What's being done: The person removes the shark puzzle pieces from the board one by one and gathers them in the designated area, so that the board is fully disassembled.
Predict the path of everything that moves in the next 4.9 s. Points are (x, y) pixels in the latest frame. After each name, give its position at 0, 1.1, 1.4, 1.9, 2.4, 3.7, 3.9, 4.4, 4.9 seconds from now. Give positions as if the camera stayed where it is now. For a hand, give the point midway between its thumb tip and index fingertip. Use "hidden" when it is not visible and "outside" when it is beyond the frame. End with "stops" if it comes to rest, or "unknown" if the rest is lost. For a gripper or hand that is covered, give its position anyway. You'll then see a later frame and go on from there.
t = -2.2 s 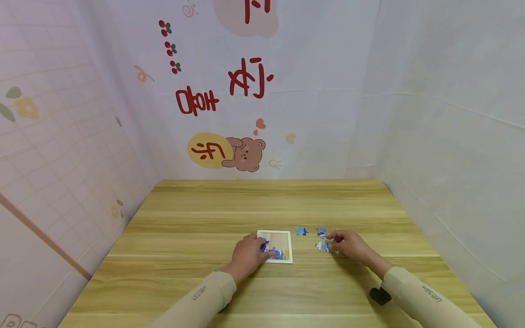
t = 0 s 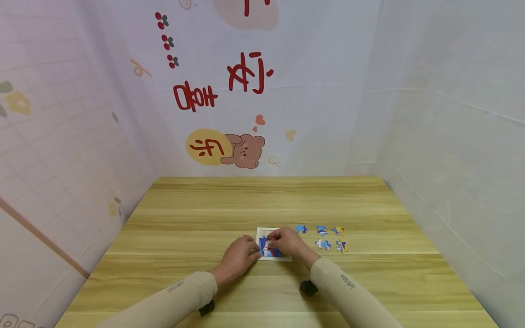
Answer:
dark blue and white puzzle piece: (263, 243) (264, 240) (269, 236) (282, 236) (295, 235) (304, 243) stops
right hand: (267, 244) (267, 242) (272, 239) (285, 238) (298, 238) (307, 244) (307, 245) (307, 243) (298, 244)

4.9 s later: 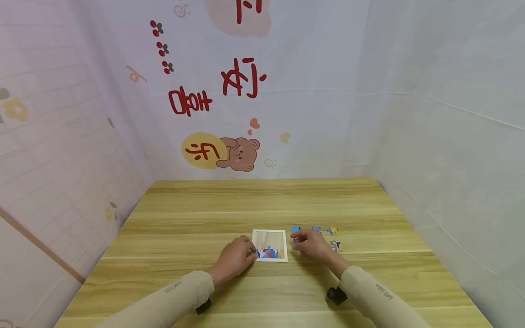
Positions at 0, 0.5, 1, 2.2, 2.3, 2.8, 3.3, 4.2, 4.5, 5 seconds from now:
yellow and blue corner puzzle piece: (279, 254) (279, 254) (279, 254) (279, 253) (279, 253) (281, 254) (297, 256) (334, 262) (340, 262) (341, 262)
left hand: (255, 258) (263, 254) stops
right hand: (292, 245) (280, 258) (281, 259) (280, 258) (280, 258) (282, 257) (300, 260) (339, 265) (345, 267) (346, 267)

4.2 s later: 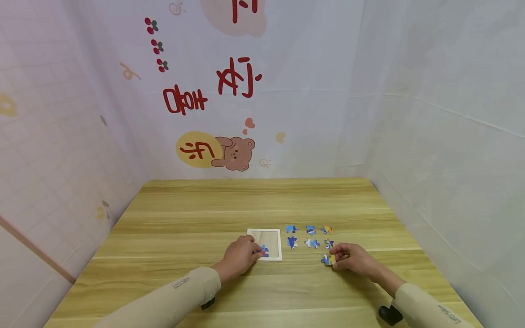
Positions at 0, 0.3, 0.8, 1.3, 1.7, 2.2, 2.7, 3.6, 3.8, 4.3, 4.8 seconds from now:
red and blue puzzle piece: (265, 251) (265, 251) (265, 251) (265, 251) (265, 251) (265, 251) (263, 251) (263, 250) (264, 249) (275, 249) (299, 248)
right hand: (333, 263) (338, 265) (339, 266) (330, 255) (298, 248) (270, 254) (267, 258) (265, 254) (266, 254) (277, 252) (303, 252)

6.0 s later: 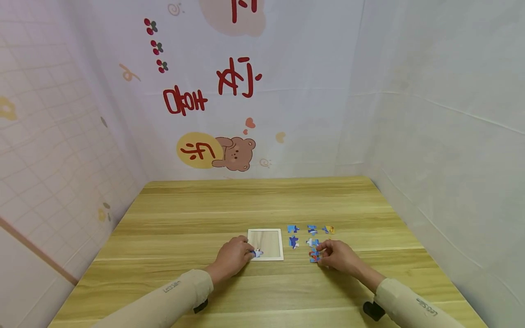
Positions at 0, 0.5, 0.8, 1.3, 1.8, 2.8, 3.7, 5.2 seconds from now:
light blue and white corner puzzle piece: (258, 253) (258, 253) (258, 253) (258, 253) (258, 253) (255, 251) (264, 250) (294, 257)
right hand: (319, 262) (315, 258) (303, 252) (273, 252) (260, 255) (257, 257) (267, 254) (298, 261)

